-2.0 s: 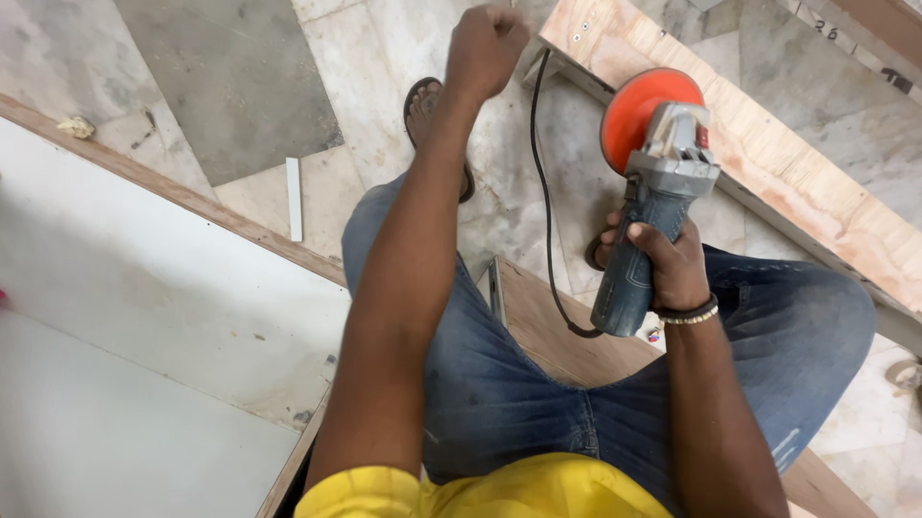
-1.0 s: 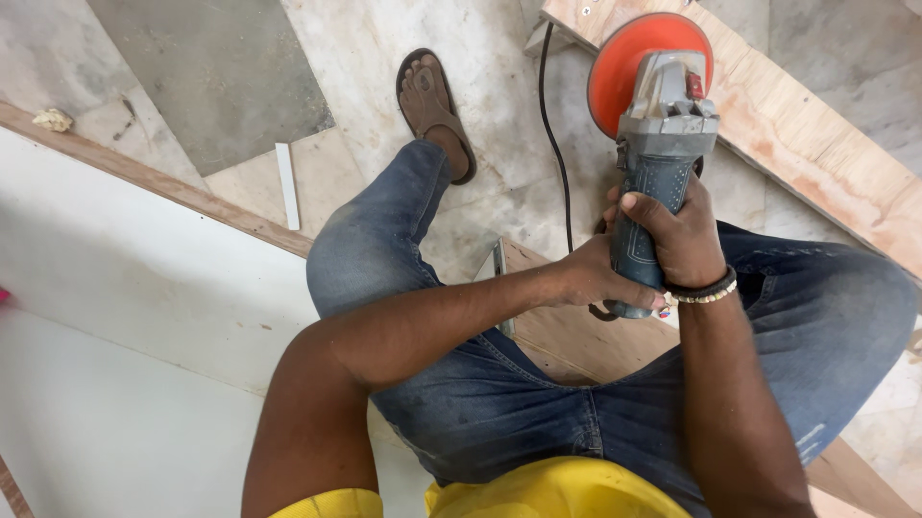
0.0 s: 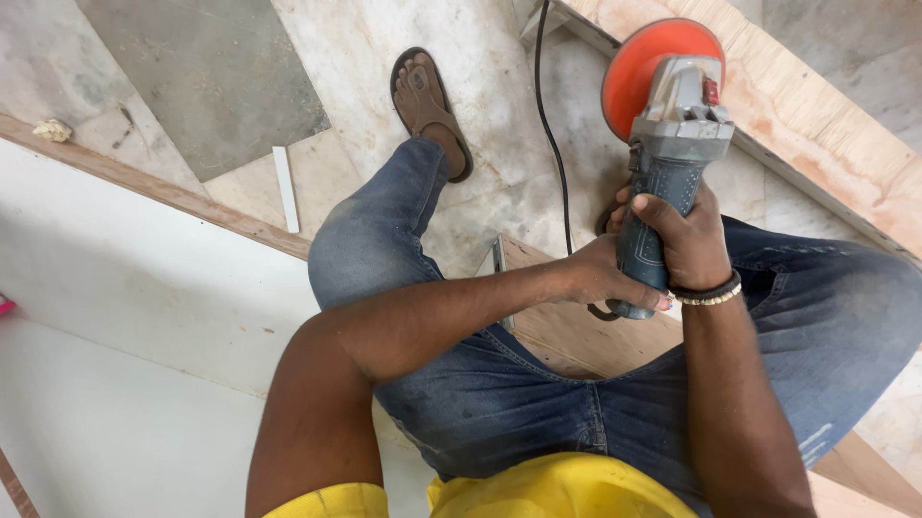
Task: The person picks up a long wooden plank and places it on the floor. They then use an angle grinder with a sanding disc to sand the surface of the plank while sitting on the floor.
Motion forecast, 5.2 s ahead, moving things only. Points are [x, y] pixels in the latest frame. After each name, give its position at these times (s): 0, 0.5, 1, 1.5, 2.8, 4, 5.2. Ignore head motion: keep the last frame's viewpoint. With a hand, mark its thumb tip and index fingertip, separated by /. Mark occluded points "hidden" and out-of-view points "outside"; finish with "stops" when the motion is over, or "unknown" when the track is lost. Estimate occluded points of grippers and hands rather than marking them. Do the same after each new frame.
angle grinder with orange sanding disc: [667, 161] [653, 144] [653, 146] [657, 157] [685, 145] [657, 137] [741, 220]
long wooden plank: [824, 141] [824, 141] [824, 141] [824, 141] [824, 141] [824, 141] [768, 164]
left hand: [663, 309]/[662, 287] [661, 287]/[663, 262] [663, 290]/[664, 264] [662, 297]/[661, 276] [677, 289]/[674, 262] [665, 273]/[668, 242] outside
right hand: [639, 199]/[646, 172] [626, 184]/[627, 155] [626, 184]/[626, 159] [631, 194]/[628, 171] [656, 181]/[652, 158] [633, 172]/[635, 145] [730, 244]/[711, 208]

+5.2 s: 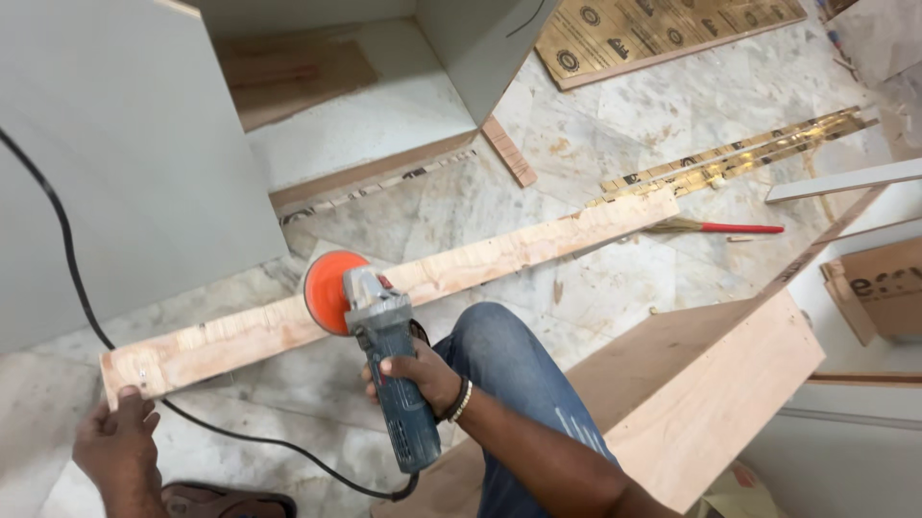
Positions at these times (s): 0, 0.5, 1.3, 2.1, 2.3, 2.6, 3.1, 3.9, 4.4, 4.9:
angle grinder with orange sanding disc: [385, 345] [418, 346] [451, 343] [437, 339] [420, 334] [388, 368] [345, 405] [313, 409] [324, 410] [343, 410]
long wooden plank: [425, 279] [461, 293] [442, 299] [414, 302] [419, 305] [406, 306] [401, 314] [394, 317] [394, 316] [411, 303]
left hand: [129, 397]/[115, 404] [141, 405]/[160, 423] [187, 392]/[180, 404] [167, 393]/[141, 400] [188, 398]/[178, 397] [180, 399]/[184, 394] [206, 417]/[205, 409] [173, 409]/[161, 395] [191, 397]/[168, 393] [203, 381]/[192, 384]
right hand: [387, 364]/[373, 353] [418, 356]/[403, 349] [462, 359]/[433, 348] [434, 349]/[419, 347] [395, 354]/[385, 353] [385, 386]/[379, 383] [341, 431]/[343, 417] [313, 440]/[311, 417] [323, 439]/[322, 418] [340, 434]/[339, 416]

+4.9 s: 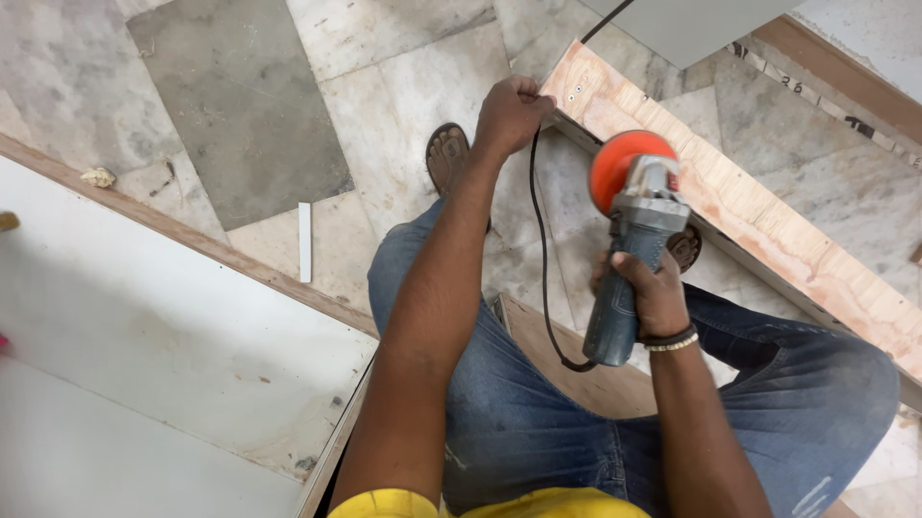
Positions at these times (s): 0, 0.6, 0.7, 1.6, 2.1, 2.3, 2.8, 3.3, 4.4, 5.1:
angle grinder with orange sanding disc: [635, 245] [615, 225] [615, 224] [679, 255] [621, 239] [627, 245] [657, 258] [675, 251] [753, 293] [768, 305]
long wooden plank: [778, 235] [782, 245] [780, 246] [783, 247] [780, 236] [777, 240] [775, 248] [783, 257] [802, 262] [805, 278]
left hand: [553, 97]/[536, 89] [551, 81]/[542, 102] [551, 81]/[542, 104] [549, 81]/[540, 107] [552, 83]/[542, 111] [550, 84]/[541, 109] [552, 85]/[543, 109] [535, 66]/[537, 83] [592, 125]/[573, 144] [571, 109]/[577, 131]
right hand: [617, 258]/[618, 243] [597, 246]/[602, 226] [595, 244]/[602, 225] [661, 262]/[653, 255] [603, 256]/[607, 242] [604, 264]/[608, 243] [638, 274]/[640, 259] [657, 267]/[651, 252] [738, 300]/[723, 286] [756, 310]/[736, 292]

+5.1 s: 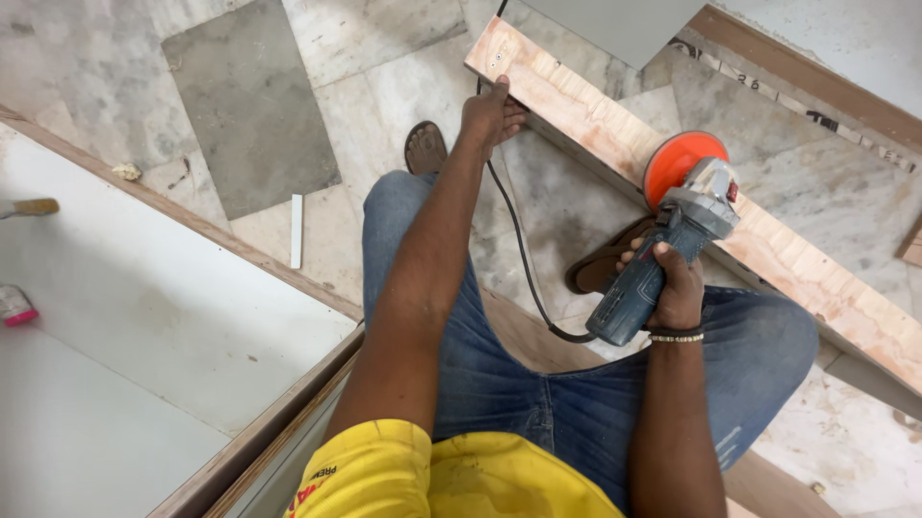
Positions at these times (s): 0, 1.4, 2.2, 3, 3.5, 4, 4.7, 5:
angle grinder with orange sanding disc: [677, 242] [604, 217] [588, 193] [601, 220] [610, 228] [619, 236] [564, 161] [579, 188]
long wooden plank: [742, 230] hidden [709, 189] [702, 185] [704, 189] [699, 184] [701, 187] [691, 177]
right hand: [662, 245]/[651, 234] [581, 230]/[585, 222] [565, 209]/[571, 199] [579, 231]/[586, 220] [589, 236]/[594, 232] [600, 244]/[605, 239] [541, 183]/[555, 170] [558, 203]/[566, 192]

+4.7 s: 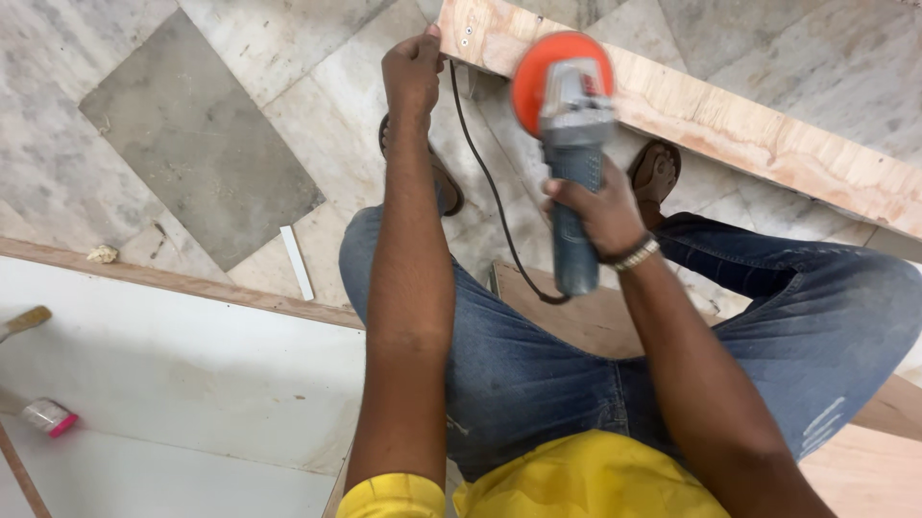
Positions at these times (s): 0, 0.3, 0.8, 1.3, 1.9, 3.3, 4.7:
angle grinder with orange sanding disc: [573, 155] [596, 176] [720, 219] [707, 228] [741, 241] [788, 235] [741, 220]
long wooden plank: [728, 129] [713, 121] [726, 147] [691, 148] [705, 161] [689, 185] [746, 215]
left hand: [434, 27]/[445, 51] [433, 28]/[440, 46] [394, 43]/[379, 44] [459, 92]/[464, 100] [458, 98]/[456, 101] [393, 130]/[366, 134] [666, 285]/[642, 255]
right hand: [557, 189]/[565, 165] [579, 201]/[582, 181] [704, 235]/[694, 223] [703, 242]/[684, 212] [736, 257]/[715, 225] [797, 251]/[768, 209] [759, 218]/[722, 206]

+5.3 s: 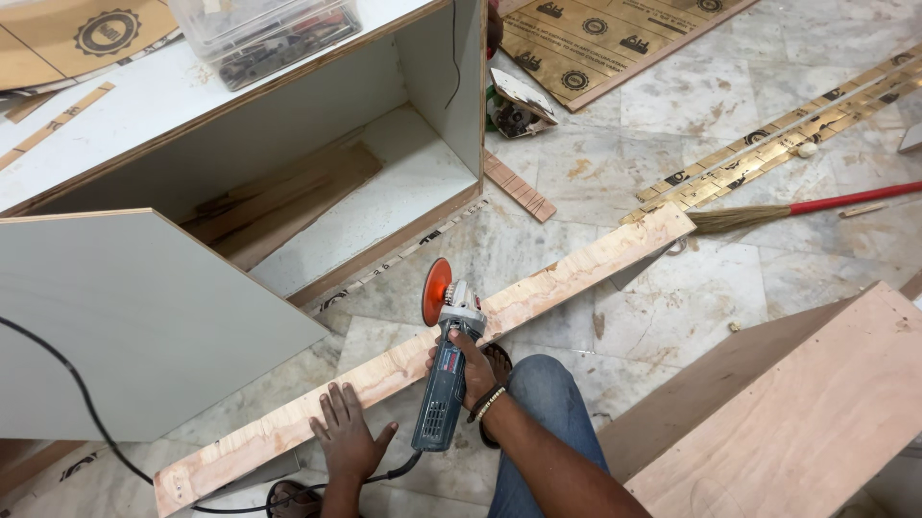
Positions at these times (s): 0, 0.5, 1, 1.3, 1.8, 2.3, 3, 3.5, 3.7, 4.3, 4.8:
left hand: [396, 424]/[344, 386] [390, 421]/[345, 387] [336, 458]/[303, 432] [335, 455]/[286, 438] [321, 453]/[262, 449] [326, 456]/[272, 442] [313, 455]/[245, 461] [270, 462]/[278, 456] [274, 459]/[284, 452] [278, 457]/[288, 450] [269, 451]/[285, 448]

